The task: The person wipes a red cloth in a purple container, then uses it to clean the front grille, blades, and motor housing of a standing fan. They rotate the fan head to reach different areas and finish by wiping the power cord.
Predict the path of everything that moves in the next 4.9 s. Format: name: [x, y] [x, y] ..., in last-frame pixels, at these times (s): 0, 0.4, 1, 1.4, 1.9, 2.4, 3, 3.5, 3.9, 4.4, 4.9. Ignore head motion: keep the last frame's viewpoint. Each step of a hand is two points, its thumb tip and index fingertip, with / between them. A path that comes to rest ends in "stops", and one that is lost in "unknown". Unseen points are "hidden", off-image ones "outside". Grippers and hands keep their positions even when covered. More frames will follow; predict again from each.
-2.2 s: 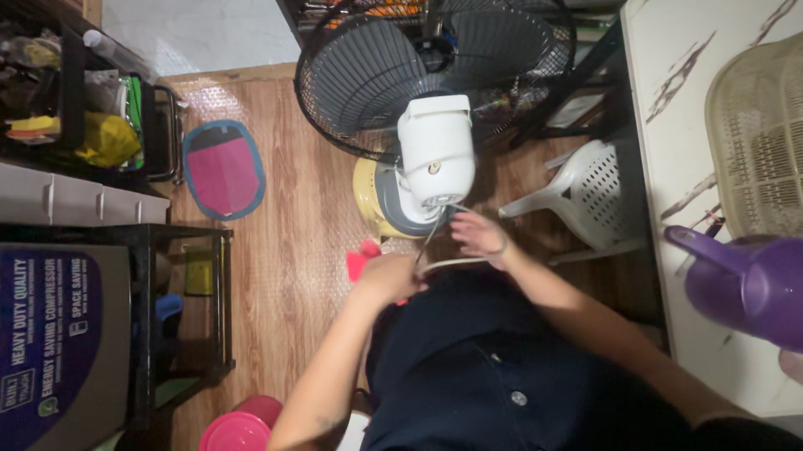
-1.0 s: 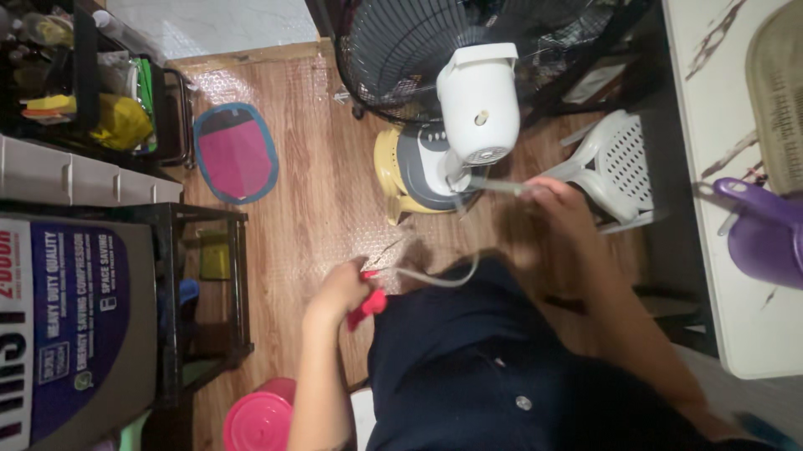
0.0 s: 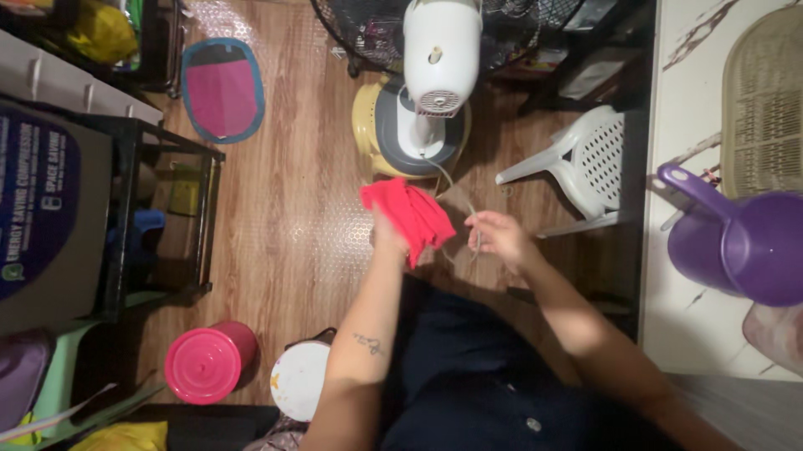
red cloth: [409, 215] [440, 173] [430, 181] [444, 170] [458, 190] [478, 173] [523, 175] [522, 150] [525, 149] [534, 160] [512, 183]
fan power cord: [470, 210] [452, 224] [458, 212] [469, 191] [482, 181] [503, 165] [533, 172] [577, 175] [595, 182] [626, 141] [627, 168]
left hand: [377, 186]/[399, 180] [426, 156]/[439, 154] [418, 155]/[428, 149] [432, 144]/[448, 138] [461, 197]/[448, 197] [457, 193]/[468, 180] [489, 200]/[505, 177] [490, 172]/[506, 151] [500, 177]/[508, 152] [516, 182]/[524, 162] [506, 198]/[522, 177]
right hand: [478, 222]/[470, 225] [458, 235]/[454, 241] [466, 200]/[458, 204] [480, 159]/[475, 154] [468, 188]/[451, 175] [509, 173]/[504, 153] [549, 173]/[539, 171] [588, 155]/[569, 134] [579, 149]/[561, 144] [686, 228]/[706, 179] outside

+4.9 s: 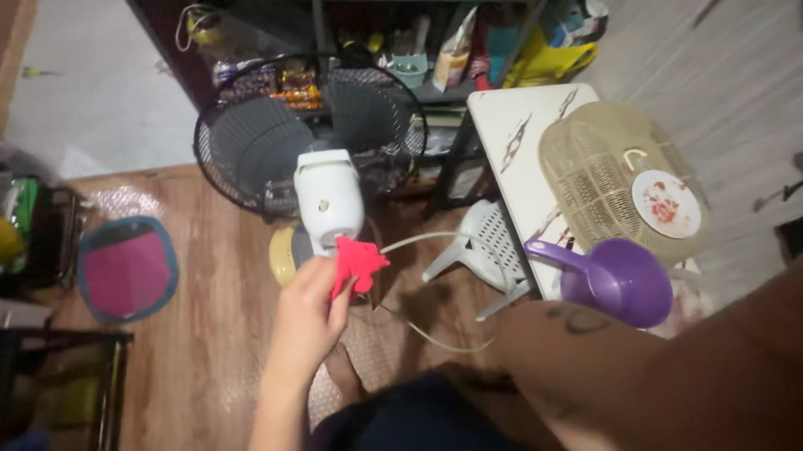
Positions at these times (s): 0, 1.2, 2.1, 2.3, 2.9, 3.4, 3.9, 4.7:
red cloth: [358, 264] [310, 253] [296, 256] [320, 257] [357, 261] [328, 274] [283, 189] [315, 206]
fan power cord: [458, 234] [429, 242] [403, 224] [408, 245] [403, 254] [403, 262] [345, 309] [345, 309]
left hand: [357, 277]/[362, 257] [308, 270]/[304, 261] [293, 276]/[298, 262] [311, 276]/[314, 261] [342, 283]/[344, 267] [312, 273]/[310, 254] [289, 195]/[282, 177] [310, 187]/[301, 186]
right hand: [563, 299]/[550, 257] [438, 236]/[428, 228] [438, 223]/[432, 221] [421, 241]/[411, 229] [390, 266]/[384, 264] [417, 260]/[412, 266] [347, 227]/[362, 172] [344, 209]/[363, 186]

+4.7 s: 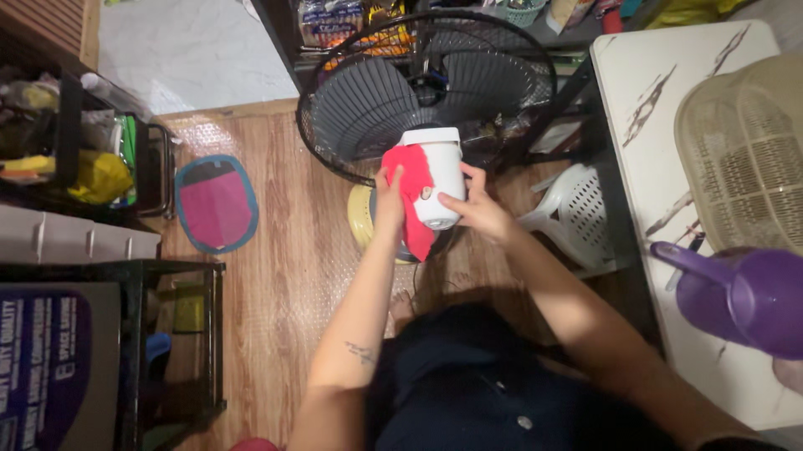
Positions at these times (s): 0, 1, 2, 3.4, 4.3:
red cloth: [409, 190] [404, 204] [423, 187] [397, 199] [420, 240]
left hand: [408, 171]/[391, 163] [395, 184]/[386, 185] [430, 182]/[414, 174] [461, 174]/[433, 167] [403, 215]/[408, 207]
right hand: [445, 200]/[463, 168] [436, 213]/[458, 173] [445, 217]/[455, 177] [432, 224]/[448, 179] [436, 223]/[462, 167]

